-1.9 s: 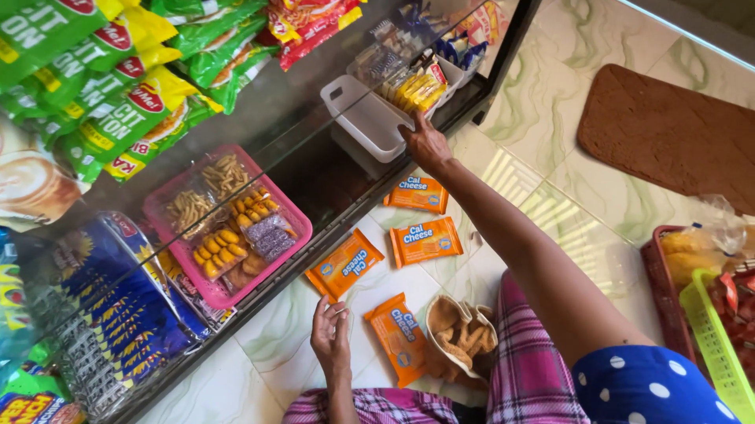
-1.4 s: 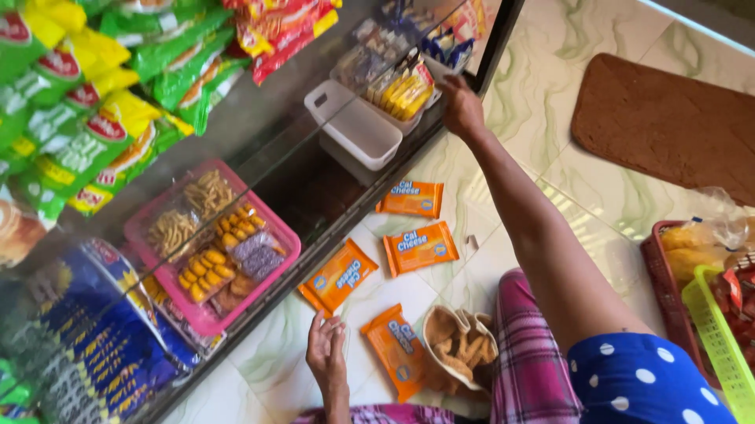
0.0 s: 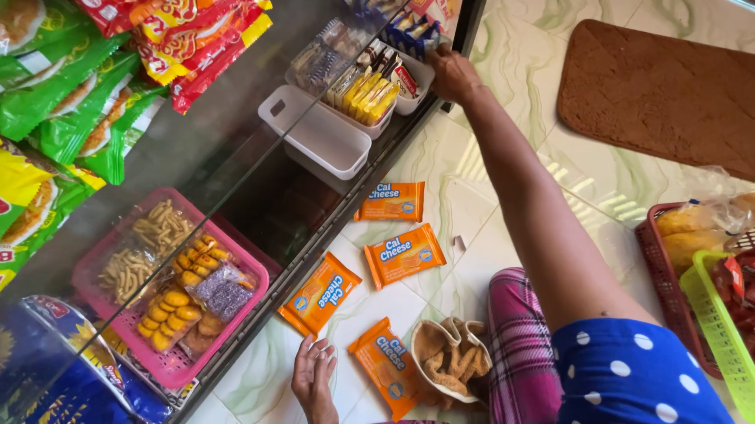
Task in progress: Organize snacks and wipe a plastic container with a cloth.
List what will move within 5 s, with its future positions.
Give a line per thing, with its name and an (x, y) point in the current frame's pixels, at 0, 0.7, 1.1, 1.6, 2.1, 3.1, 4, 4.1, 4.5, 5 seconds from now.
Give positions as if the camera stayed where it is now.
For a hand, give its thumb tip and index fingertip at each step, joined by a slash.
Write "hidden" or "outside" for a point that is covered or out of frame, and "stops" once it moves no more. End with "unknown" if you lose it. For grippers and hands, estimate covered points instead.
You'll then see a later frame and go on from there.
orange Cal Cheese packet: (386, 367) (386, 367) (386, 367) (386, 367) (386, 367) (386, 367) (386, 367) (386, 367) (386, 367) (345, 357)
brown cloth with cream trim: (451, 358) (451, 358) (451, 358) (451, 358) (451, 358) (451, 358) (451, 358) (451, 358) (451, 358) (386, 343)
white plastic container with handle slots: (315, 132) (315, 132) (315, 132) (315, 132) (315, 132) (284, 161) (330, 329) stops
white container of yellow snack packs: (348, 86) (348, 86) (343, 88) (341, 86) (342, 92) (364, 170) stops
left hand: (323, 354)/(311, 337) (322, 352)/(312, 334) (320, 353)/(311, 335) (320, 351)/(310, 333) (319, 353)/(309, 335) (313, 357)/(302, 341) (352, 370)/(332, 354) (350, 368)/(328, 353) (345, 359)/(310, 353) (358, 360)/(292, 361)
right hand: (441, 82)/(425, 56) (373, 129)/(390, 89) (369, 124)/(396, 86) (365, 131)/(401, 78) (357, 128)/(403, 81) (333, 181)/(328, 176) (403, 325)/(395, 297) (402, 328)/(391, 299) (391, 329)/(383, 301) (395, 352)/(372, 329)

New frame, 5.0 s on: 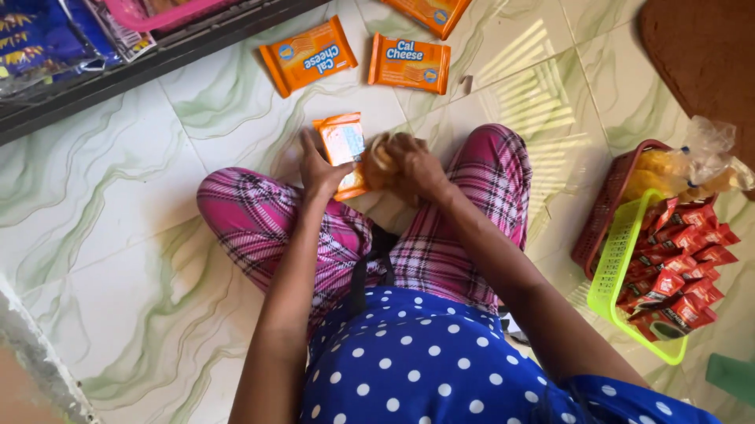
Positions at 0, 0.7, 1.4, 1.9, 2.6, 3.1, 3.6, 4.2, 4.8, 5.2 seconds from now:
orange Cal Cheese packet: (343, 153) (373, 156) (354, 161) (309, 99) (357, 109) (353, 88) (367, 118) (355, 155) (348, 132) (366, 158)
brown cloth with cream trim: (387, 163) (416, 73) (393, 79) (358, 94) (449, 60) (354, 101) (426, 79) (382, 134) (410, 137) (428, 167)
left hand: (353, 164)/(295, 127) (379, 176)/(374, 121) (375, 156)/(366, 110) (287, 111)/(309, 68) (331, 115)/(333, 95) (331, 126)/(331, 91) (318, 131)/(337, 90) (329, 106)/(331, 90) (304, 93)/(308, 109) (353, 115)/(343, 118)
right hand: (389, 175)/(381, 144) (419, 66)/(426, 38) (395, 74)/(398, 35) (363, 129)/(369, 76) (463, 60)/(471, 43) (356, 125)/(360, 72) (444, 46)/(439, 29) (362, 149)/(363, 119) (403, 130)/(404, 124) (392, 116)/(385, 81)

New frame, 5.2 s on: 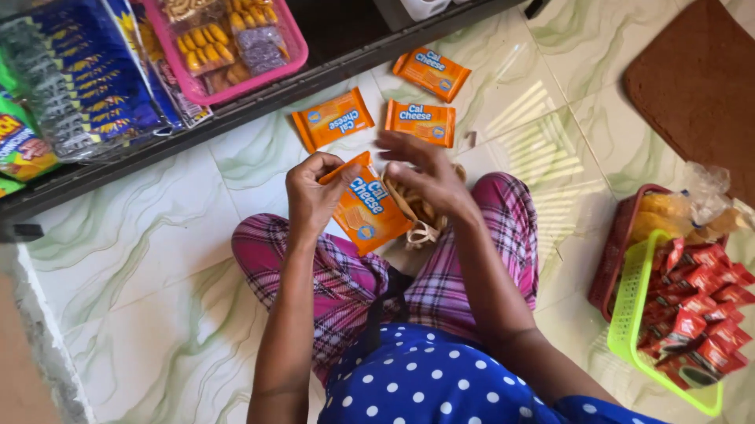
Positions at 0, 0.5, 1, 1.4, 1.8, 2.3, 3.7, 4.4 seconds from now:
orange Cal Cheese packet: (367, 203) (378, 192) (340, 139) (356, 155) (439, 52) outside outside hidden
orange Cal Cheese packet: (333, 119) (333, 119) (333, 119) (333, 119) (333, 119) (333, 119) (366, 77) (403, 153)
brown cloth with cream trim: (419, 206) (419, 206) (419, 206) (419, 206) (419, 206) (419, 206) (419, 206) (427, 157)
left hand: (354, 166)/(345, 169) (332, 164)/(340, 173) (279, 164)/(289, 160) (301, 166)/(298, 164) (337, 161)/(325, 129) (304, 182)/(303, 159) (332, 137)/(318, 115) (352, 189)/(341, 161)
right hand: (388, 166)/(381, 136) (387, 143)/(385, 155) (398, 141)/(390, 134) (403, 148)/(404, 116) (479, 76)/(482, 66) outside (444, 166)/(451, 141) (423, 178)/(423, 157)

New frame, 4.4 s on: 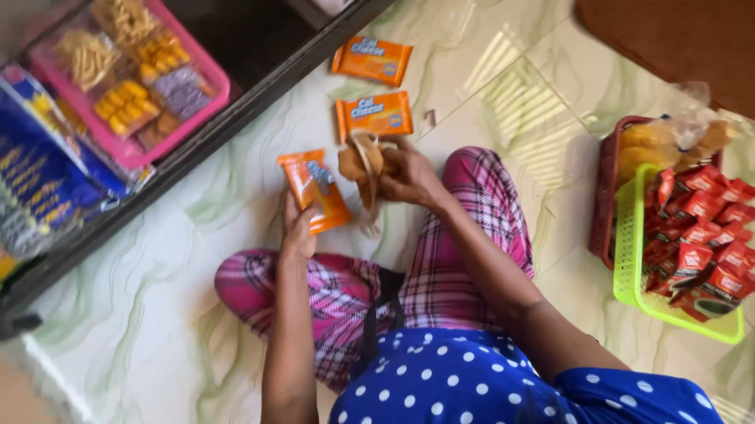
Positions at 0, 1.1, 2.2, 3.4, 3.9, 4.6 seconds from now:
orange Cal Cheese packet: (314, 191) (290, 222) (262, 214) (238, 232) (240, 210) (229, 212)
brown cloth with cream trim: (366, 168) (317, 184) (287, 198) (355, 179) (330, 202) (280, 218)
left hand: (319, 204)/(301, 178) (305, 200)/(308, 173) (287, 205)/(293, 180) (256, 215)/(248, 193) (278, 197)/(252, 182) (248, 206)/(267, 161)
right hand: (381, 179)/(377, 157) (310, 221)/(297, 186) (312, 228)/(298, 180) (369, 143)/(359, 141) (327, 190)/(326, 173) (314, 263)/(299, 207)

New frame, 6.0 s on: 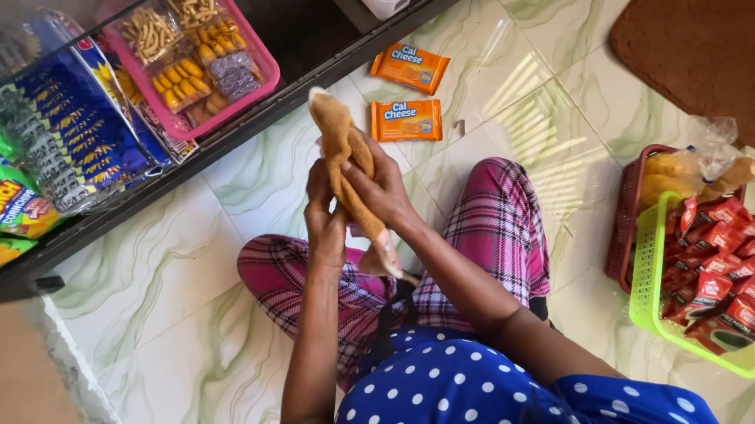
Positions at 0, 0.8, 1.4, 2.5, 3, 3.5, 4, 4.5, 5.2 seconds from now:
orange Cal Cheese packet: hidden (351, 212) hidden (307, 168) (316, 162) (353, 225) (356, 133) outside outside
brown cloth with cream trim: (350, 171) (357, 167) (348, 197) (359, 184) (386, 180) (369, 192) (427, 222) stops
left hand: (349, 189)/(327, 161) (362, 206)/(354, 179) (320, 194)/(323, 169) (280, 194)/(276, 158) (280, 183)/(293, 157) (312, 181)/(328, 172) (327, 130)/(326, 118) (450, 20)/outside (452, 19)/outside
right hand: (343, 164)/(348, 127) (357, 151)/(344, 126) (337, 191)/(317, 151) (357, 176)/(359, 141) (378, 172)/(377, 158) (368, 179)/(361, 152) (390, 177)/(387, 132) (459, 5)/outside outside

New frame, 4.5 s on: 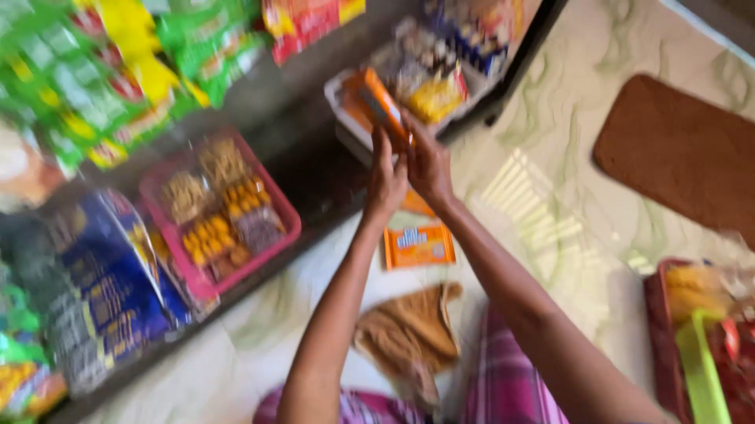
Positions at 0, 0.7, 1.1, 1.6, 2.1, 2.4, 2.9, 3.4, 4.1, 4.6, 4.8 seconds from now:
orange Cal Cheese packet: (357, 100) (357, 100) (357, 100) (389, 101) (387, 97) (385, 103) (382, 105) (382, 105) hidden hidden hidden
orange Cal Cheese packet: (385, 106) (397, 100) (394, 106) (401, 96) (396, 95) (391, 99) (393, 101) (351, 140) hidden hidden hidden
orange Cal Cheese packet: (419, 246) (419, 246) (419, 246) (419, 246) (419, 246) (419, 246) (419, 246) (419, 246) (373, 295) (320, 328) (317, 328)
orange Cal Cheese packet: (415, 203) (415, 203) (415, 203) (415, 203) (415, 203) (415, 203) (415, 203) (377, 205) (356, 257) (338, 286) (338, 286)
brown cloth with cream trim: (410, 336) (410, 336) (410, 336) (410, 336) (410, 336) (410, 336) (410, 336) (410, 336) (410, 336) (363, 361) (362, 350)
left hand: (405, 153)/(380, 124) (408, 148)/(397, 118) (406, 159)/(401, 132) (413, 157)/(405, 123) (413, 152)/(408, 122) (411, 149)/(401, 117) (395, 144)/(389, 109) (378, 246)/(374, 225) (366, 302)/(336, 280) (309, 333)/(300, 312) (289, 326)/(290, 305)
right hand: (409, 144)/(407, 112) (404, 128)/(406, 107) (403, 132)/(407, 115) (411, 131)/(412, 114) (412, 133)/(410, 117) (410, 133)/(409, 116) (418, 127)/(415, 107) (393, 212)/(397, 185) (378, 266)/(366, 255) (357, 379)/(347, 340) (376, 340)/(368, 326)

